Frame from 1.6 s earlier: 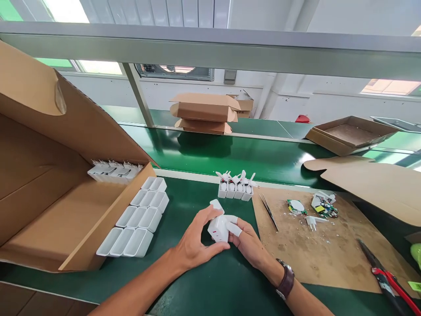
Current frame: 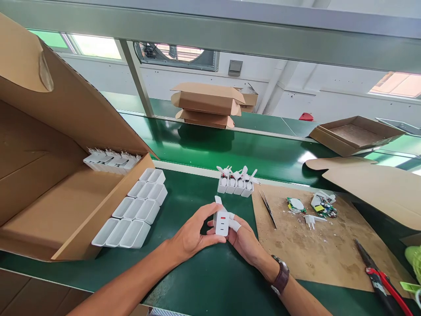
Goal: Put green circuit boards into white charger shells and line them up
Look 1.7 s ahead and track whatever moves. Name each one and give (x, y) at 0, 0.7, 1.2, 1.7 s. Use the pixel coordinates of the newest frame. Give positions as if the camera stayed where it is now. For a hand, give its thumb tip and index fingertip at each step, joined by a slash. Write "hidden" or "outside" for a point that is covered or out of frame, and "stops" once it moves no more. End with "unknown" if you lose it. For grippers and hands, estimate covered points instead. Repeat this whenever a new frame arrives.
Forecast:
white charger with plug cap: (222, 222) (205, 195) (217, 167) (213, 151)
row of four white chargers: (236, 185) (236, 185) (236, 172) (228, 157)
left hand: (222, 240)/(218, 205) (206, 201)/(199, 182) (221, 177)/(212, 160) (223, 151)/(213, 141)
right hand: (223, 218)/(215, 215) (247, 202)/(248, 191) (238, 184)/(238, 181) (230, 171)/(228, 166)

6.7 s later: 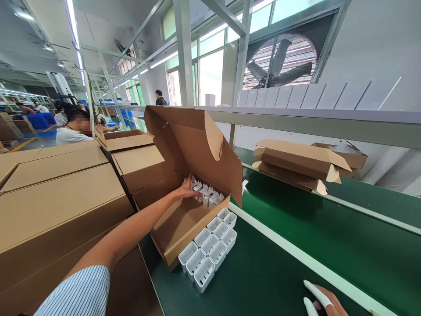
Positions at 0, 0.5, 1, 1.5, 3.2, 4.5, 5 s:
bunch of white chargers: (199, 190) (201, 189) (195, 180) (288, 310) (295, 295) (317, 312) (312, 302)
white charger with plug cap: hidden hidden hidden hidden hidden (285, 272) (295, 265)
left hand: (202, 196)/(192, 174) (201, 186)/(197, 180) (200, 186)/(187, 166) outside/(292, 255) unknown

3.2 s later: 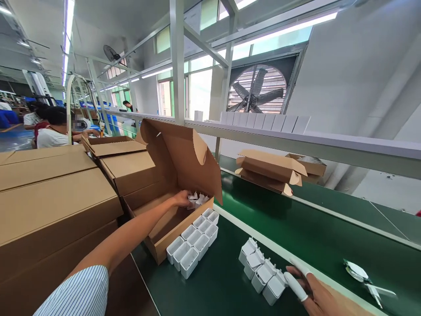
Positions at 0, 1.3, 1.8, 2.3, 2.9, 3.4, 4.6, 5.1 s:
bunch of white chargers: (261, 270) (277, 281) (274, 275) (276, 277) (268, 281) (272, 286) (283, 265) (282, 265)
white charger with plug cap: hidden (254, 253) (261, 246) (266, 249) (241, 253) (246, 258) (256, 250) (255, 248)
right hand: (297, 282)/(289, 273) outside/(290, 289) (274, 293)/(282, 266) unknown

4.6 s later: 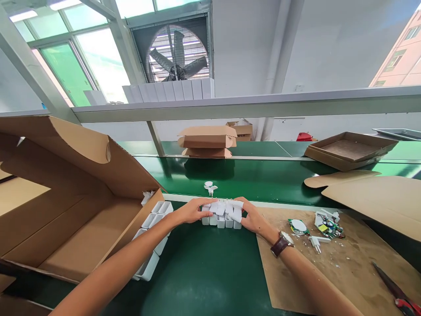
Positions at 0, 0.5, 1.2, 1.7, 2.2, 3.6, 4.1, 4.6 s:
bunch of white chargers: (226, 215) (225, 215) (224, 217) (225, 216) (225, 215) (232, 209) stops
white charger with plug cap: (206, 216) (205, 215) (204, 217) (204, 216) (205, 213) (212, 208) stops
green circuit board with plug cap: (209, 185) (209, 185) (209, 185) (209, 185) (209, 185) (182, 179) (231, 276) (228, 267)
left hand: (213, 213)/(218, 201) (214, 218)/(214, 194) (212, 199)/(211, 205) (216, 216)/(215, 200) (213, 219)/(202, 194) (189, 178)/(185, 176) (228, 245)/(231, 256) (164, 231)/(165, 227)
right hand: (229, 214)/(225, 204) (231, 215)/(229, 210) (223, 205)/(222, 209) (228, 212)/(227, 208) (232, 220)/(239, 194) (266, 262)/(255, 247) (255, 268)/(246, 245) (251, 270)/(239, 245)

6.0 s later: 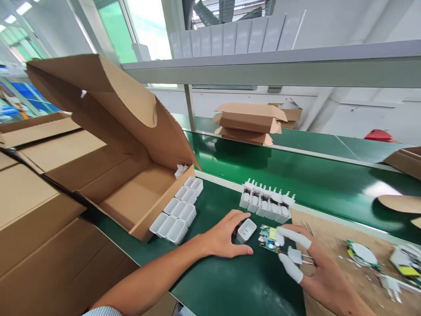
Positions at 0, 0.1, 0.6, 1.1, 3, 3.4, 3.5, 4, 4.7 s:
green circuit board with plug cap: (271, 239) (272, 234) (265, 237) (263, 241) hidden (250, 230) (253, 234) (250, 232) hidden
white charger shell: (246, 231) (249, 235) (249, 233) (250, 238) hidden (246, 234) (249, 237) (244, 231) (259, 241)
left hand: (250, 256)/(251, 215) (252, 261)/(252, 217) (249, 243)/(255, 220) (247, 242)/(262, 224) unknown
right hand: (283, 251)/(275, 231) (283, 245)/(278, 225) (280, 256)/(275, 233) (278, 259)/(273, 234) unknown

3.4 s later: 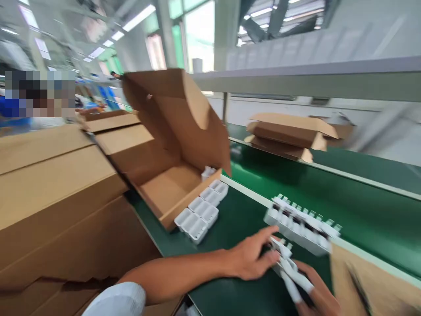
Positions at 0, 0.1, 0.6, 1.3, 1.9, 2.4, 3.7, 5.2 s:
white charger shell: (275, 255) (279, 259) (273, 251) (291, 268) (295, 275) (290, 267) (285, 277) (257, 206)
left hand: (280, 259)/(278, 227) (279, 260)/(279, 227) (279, 259)/(279, 229) (287, 289)/(286, 237) (292, 293)/(291, 242) (290, 288)/(285, 234) (286, 294)/(290, 284) (225, 196)/(221, 197)
right hand: (294, 281)/(284, 267) (300, 286)/(287, 271) (298, 283)/(284, 260) (306, 274)/(292, 258) (298, 278)/(284, 261) (298, 277)/(298, 265) (278, 294)/(290, 254) (291, 296)/(282, 279)

